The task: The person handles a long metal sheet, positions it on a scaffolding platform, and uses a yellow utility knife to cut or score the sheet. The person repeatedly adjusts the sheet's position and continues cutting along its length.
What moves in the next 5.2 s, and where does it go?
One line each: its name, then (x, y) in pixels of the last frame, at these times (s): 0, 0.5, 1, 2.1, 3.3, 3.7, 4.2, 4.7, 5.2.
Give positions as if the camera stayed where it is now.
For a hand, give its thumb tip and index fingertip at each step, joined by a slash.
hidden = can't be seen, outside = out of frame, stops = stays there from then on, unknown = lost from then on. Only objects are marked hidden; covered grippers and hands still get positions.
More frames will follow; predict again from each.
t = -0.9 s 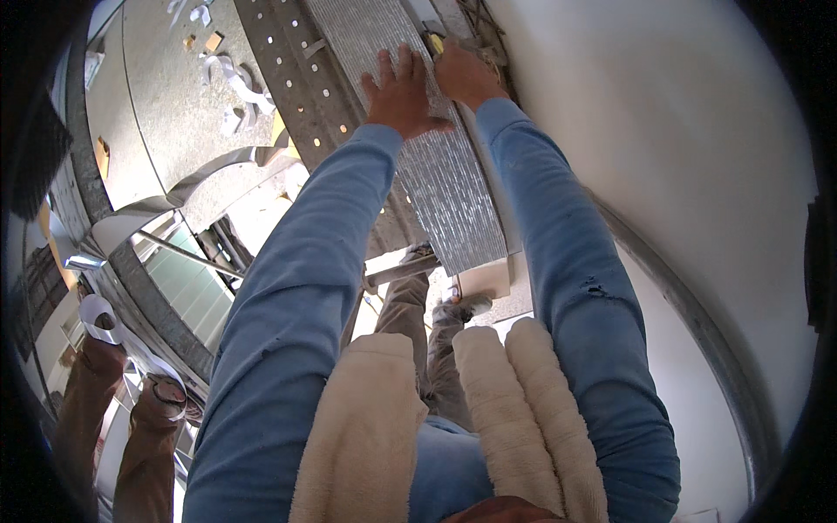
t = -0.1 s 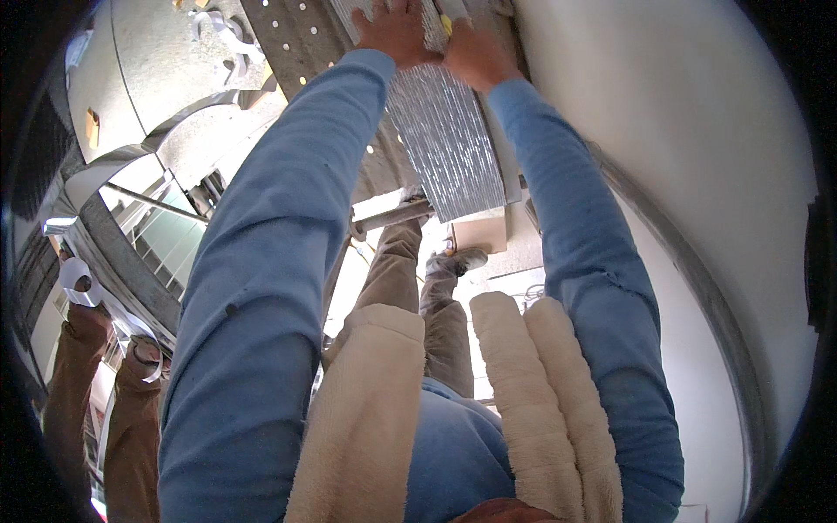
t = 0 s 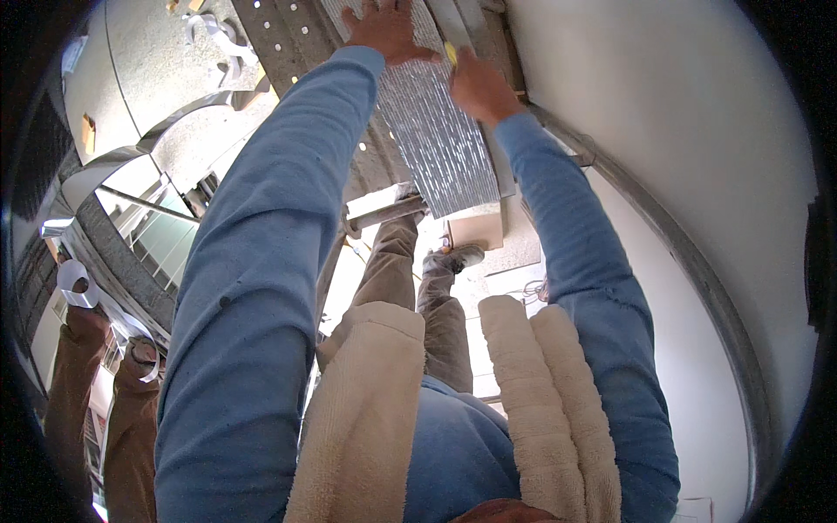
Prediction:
yellow utility knife: (450, 52) (521, 123) hidden outside (503, 103) hidden hidden hidden (489, 174)
long ribbed silver sheet: (422, 110) (425, 105) (427, 108) (427, 106) (430, 118) (431, 120) (427, 118) (429, 129) (386, 51)
thin dark offcut strip: hidden hidden hidden hidden hidden hidden (553, 76) (544, 58) (560, 61)
left hand: (436, 58)/outside (439, 54)/outside (439, 56)/outside (437, 56)/outside (435, 56)/outside (419, 39)/outside (430, 57)/outside (454, 84)/(434, 29) (466, 132)/(444, 77)
right hand: (457, 71)/(463, 61) (517, 146)/(527, 132) outside (435, 12)/outside (499, 116)/(512, 103) (448, 10)/outside (573, 10)/(579, 10) (569, 63)/(588, 58) (465, 176)/(473, 172)

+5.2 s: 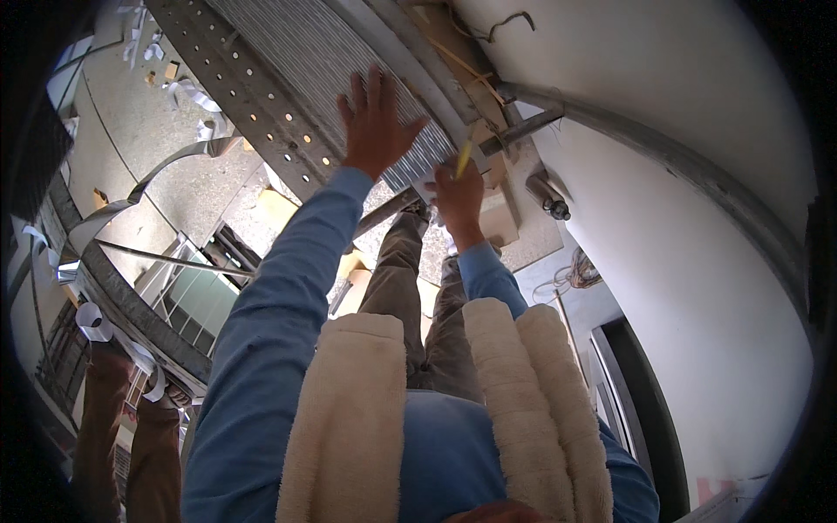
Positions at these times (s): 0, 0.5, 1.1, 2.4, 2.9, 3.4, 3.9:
yellow utility knife: (463, 158) (397, 47) (414, 76) (430, 95) (459, 86) (484, 158) (507, 281)
long ribbed silver sheet: (324, 68) (325, 49) (326, 63) (326, 74) (317, 56) (309, 39) (287, 14)
left hand: (424, 121)/(384, 74) (403, 82)/(369, 45) stops
right hand: (438, 166)/(447, 160) (401, 62)/(414, 55) (424, 90)/(430, 81) (434, 111)/(444, 101) (462, 106)/(469, 88) (467, 166)/(472, 166) (498, 272)/(501, 274)

